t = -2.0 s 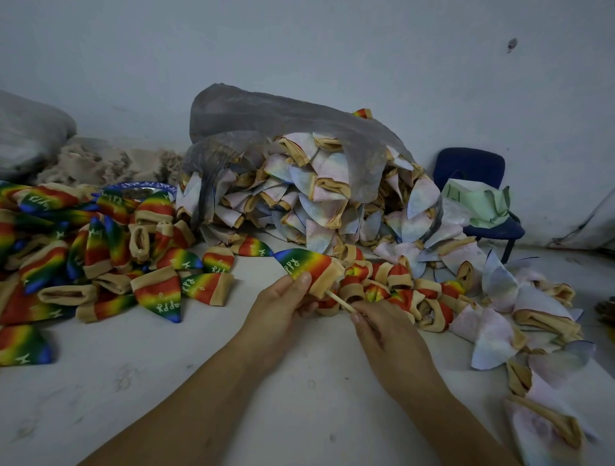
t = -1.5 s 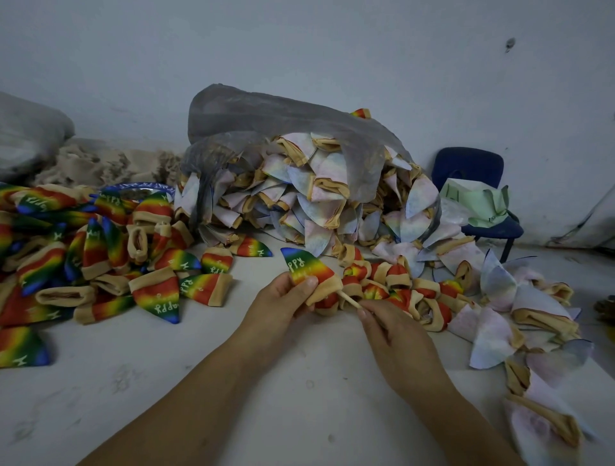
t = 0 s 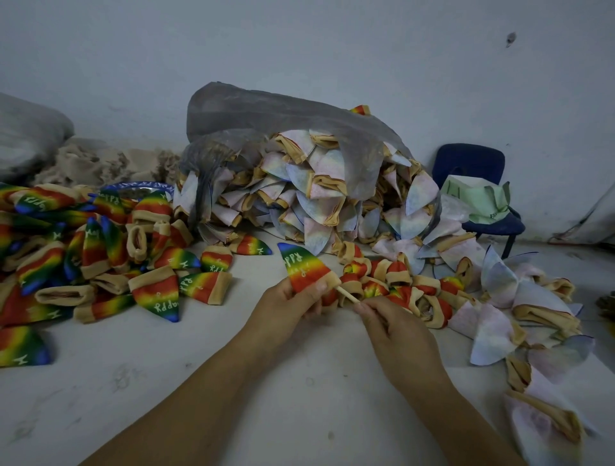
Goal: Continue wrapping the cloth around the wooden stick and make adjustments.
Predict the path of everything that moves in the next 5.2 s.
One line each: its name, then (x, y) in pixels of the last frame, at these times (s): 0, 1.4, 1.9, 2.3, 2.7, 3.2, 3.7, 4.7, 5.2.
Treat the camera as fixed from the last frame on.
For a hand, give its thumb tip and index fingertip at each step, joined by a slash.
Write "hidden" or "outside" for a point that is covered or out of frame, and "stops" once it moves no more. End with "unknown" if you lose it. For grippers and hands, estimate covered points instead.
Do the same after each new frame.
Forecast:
wooden stick: (348, 295) (329, 300) (331, 306) (327, 305) (330, 304) (337, 295) (335, 303) (335, 307) (330, 304)
rainbow cloth hat with tan cuff: (307, 270) (248, 253) stops
rainbow cloth hat with tan cuff: (329, 299) (274, 270) (287, 287) (287, 280) (287, 278) (281, 267) (291, 275) (295, 278) (300, 274)
left hand: (330, 277)/(327, 293) (269, 250)/(289, 256) (304, 267)/(314, 273) (288, 253)/(316, 273) (291, 256)/(298, 303) (286, 249)/(309, 258) (299, 259)/(298, 303) (313, 266)/(316, 322) (302, 263)/(324, 278)
right hand: (360, 306)/(352, 307) (351, 314)/(350, 321) (346, 315)/(346, 322) (344, 317)/(338, 319) (345, 315)/(346, 323) (354, 309)/(351, 313) (349, 315)/(343, 315) (349, 316)/(342, 326) (339, 313)/(334, 328)

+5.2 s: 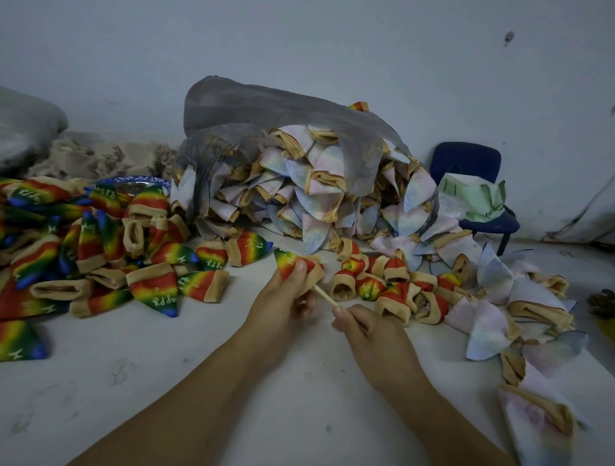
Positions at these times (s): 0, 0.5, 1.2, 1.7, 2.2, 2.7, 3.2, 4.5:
wooden stick: (329, 299) (334, 297) (335, 300) (337, 299) (340, 291) (339, 298) (348, 296) (335, 292)
left hand: (301, 258)/(323, 273) (291, 254)/(302, 265) (302, 260)/(318, 288) (313, 266)/(319, 296) (310, 262)/(318, 314) (323, 265)/(322, 315) (310, 262)/(311, 317) (281, 255)/(300, 257)
right hand: (337, 308)/(332, 323) (345, 307)/(345, 320) (347, 311)/(347, 317) (352, 308)/(356, 319) (351, 302)/(343, 318) (346, 302)/(338, 317) (360, 305)/(357, 315) (350, 305)/(346, 295)

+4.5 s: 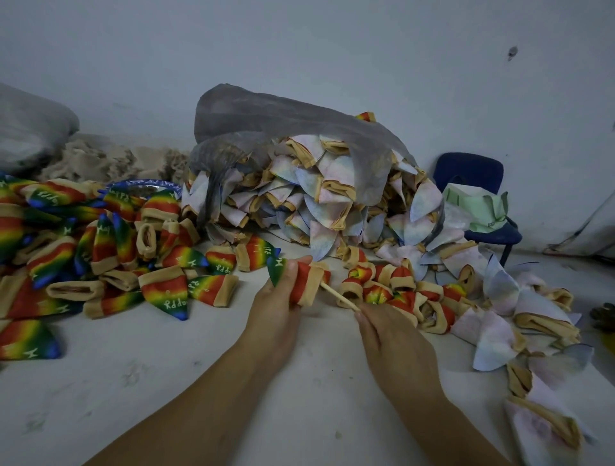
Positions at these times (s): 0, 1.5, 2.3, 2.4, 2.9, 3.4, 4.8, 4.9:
wooden stick: (344, 300) (343, 308) (353, 319) (352, 322) (353, 326) (352, 323) (366, 318) (364, 316)
rainbow cloth hat with tan cuff: (299, 280) (296, 295) (309, 299) (313, 295) (324, 292) (324, 291) (320, 277) (327, 280)
left hand: (291, 262)/(310, 264) (312, 264)/(328, 273) (314, 267)/(331, 284) (314, 263)/(337, 285) (313, 263)/(343, 291) (314, 261)/(352, 291) (340, 272)/(343, 305) (348, 276)/(348, 319)
right hand: (359, 313)/(354, 303) (356, 315)/(345, 306) (372, 328)/(357, 319) (367, 330)/(351, 325) (365, 331)/(352, 339) (362, 333)/(356, 342) (371, 324)/(365, 329) (373, 323)/(365, 325)

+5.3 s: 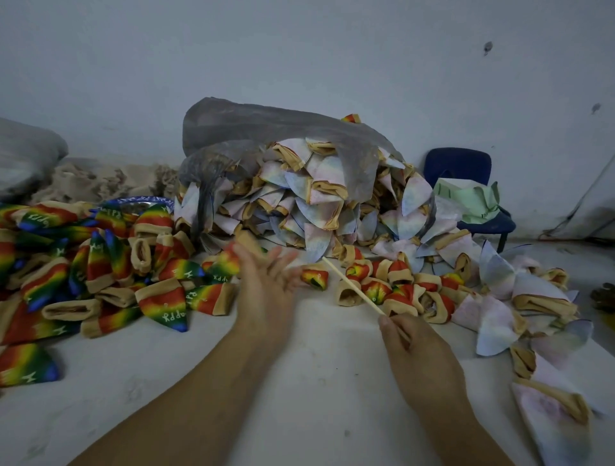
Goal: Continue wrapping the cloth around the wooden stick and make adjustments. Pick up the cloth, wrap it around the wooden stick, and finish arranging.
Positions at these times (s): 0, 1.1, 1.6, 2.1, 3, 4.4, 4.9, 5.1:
wooden stick: (365, 298) (371, 288) (370, 256) (376, 260) (398, 248) (352, 256) (373, 246) (366, 248)
rainbow cloth hat with pale lining: hidden hidden hidden (317, 242) (348, 291) (332, 301) (342, 292) (340, 291)
bunched rainbow cloth hat: (349, 293) (350, 301) (361, 307) (361, 307) (361, 307) hidden hidden hidden
folded rainbow cloth hat: (314, 277) (314, 277) (318, 273) (352, 323) stops
left hand: (243, 242)/(292, 240) (347, 306)/(354, 304) (319, 277)/(324, 271) (314, 243)/(315, 250) (340, 282)/(341, 282) (318, 282)/(339, 293) (349, 288)/(333, 285) (335, 286)/(336, 281)
right hand: (383, 314)/(382, 331) (391, 309)/(385, 324) (378, 276)/(367, 289) (382, 280)/(373, 286) (373, 275)/(371, 273) (336, 292)/(335, 272) (356, 279)/(355, 282) (347, 282)/(344, 286)

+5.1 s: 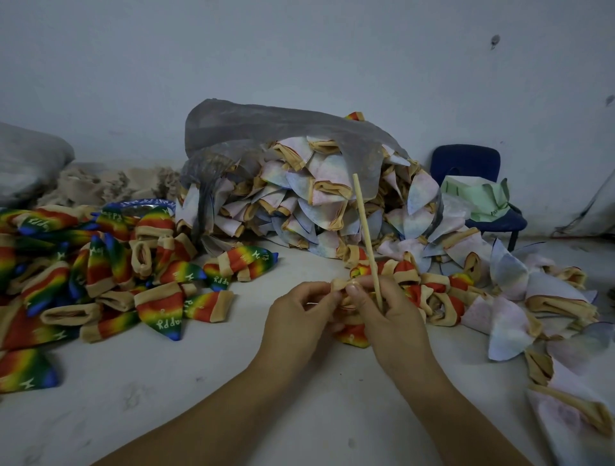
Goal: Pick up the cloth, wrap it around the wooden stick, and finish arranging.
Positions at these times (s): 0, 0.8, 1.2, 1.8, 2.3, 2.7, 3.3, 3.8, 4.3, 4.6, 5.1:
wooden stick: (369, 248) (385, 253) (397, 256) (377, 260) (396, 273) (396, 285) (393, 255) (392, 255) (385, 268) (384, 275) (383, 280)
rainbow cloth hat with pale lining: (343, 293) (350, 295) (351, 292) (343, 283) (351, 284) (348, 285) (353, 296) (356, 299) (339, 293) (339, 289) (342, 294)
left hand: (338, 288)/(338, 282) (335, 288)/(341, 282) (337, 285)/(351, 283) (329, 276)/(336, 276) (335, 281)/(342, 277) (333, 286)/(336, 284) (343, 292)/(351, 285) (342, 288)/(347, 294) (325, 286)/(336, 277) (326, 288)/(336, 274) (347, 288)/(350, 268)
right hand: (350, 284)/(347, 288) (361, 279)/(352, 286) (367, 276)/(357, 282) (349, 283)/(350, 285) (355, 285)/(346, 286) (364, 284)/(368, 289) (367, 279)/(357, 281) (367, 274)/(357, 277) (362, 277)/(352, 298) (351, 286)/(347, 299) (358, 284)/(355, 305)

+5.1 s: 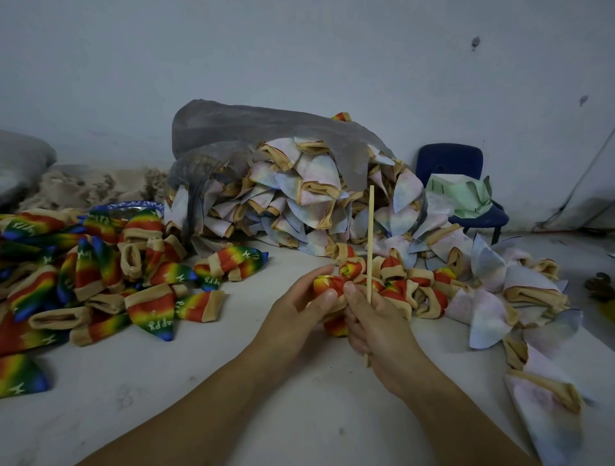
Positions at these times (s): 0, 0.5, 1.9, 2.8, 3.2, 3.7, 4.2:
wooden stick: (370, 276) (347, 272) (339, 293) (338, 292) (337, 295) (332, 294) (340, 290)
rainbow cloth hat with pale lining: (331, 290) (297, 271) (303, 269) (303, 266) (304, 267) (301, 261) (310, 261)
left hand: (336, 284)/(338, 265) (302, 253)/(313, 249) (306, 245)/(319, 276) (307, 245)/(323, 271) (308, 246)/(308, 294) (312, 241)/(308, 291) (311, 256)/(324, 283)
right hand: (346, 280)/(343, 300) (365, 285)/(347, 309) (352, 298)/(356, 316) (350, 298)/(355, 320) (348, 298)/(353, 320) (340, 300)/(340, 318) (351, 296)/(346, 309)

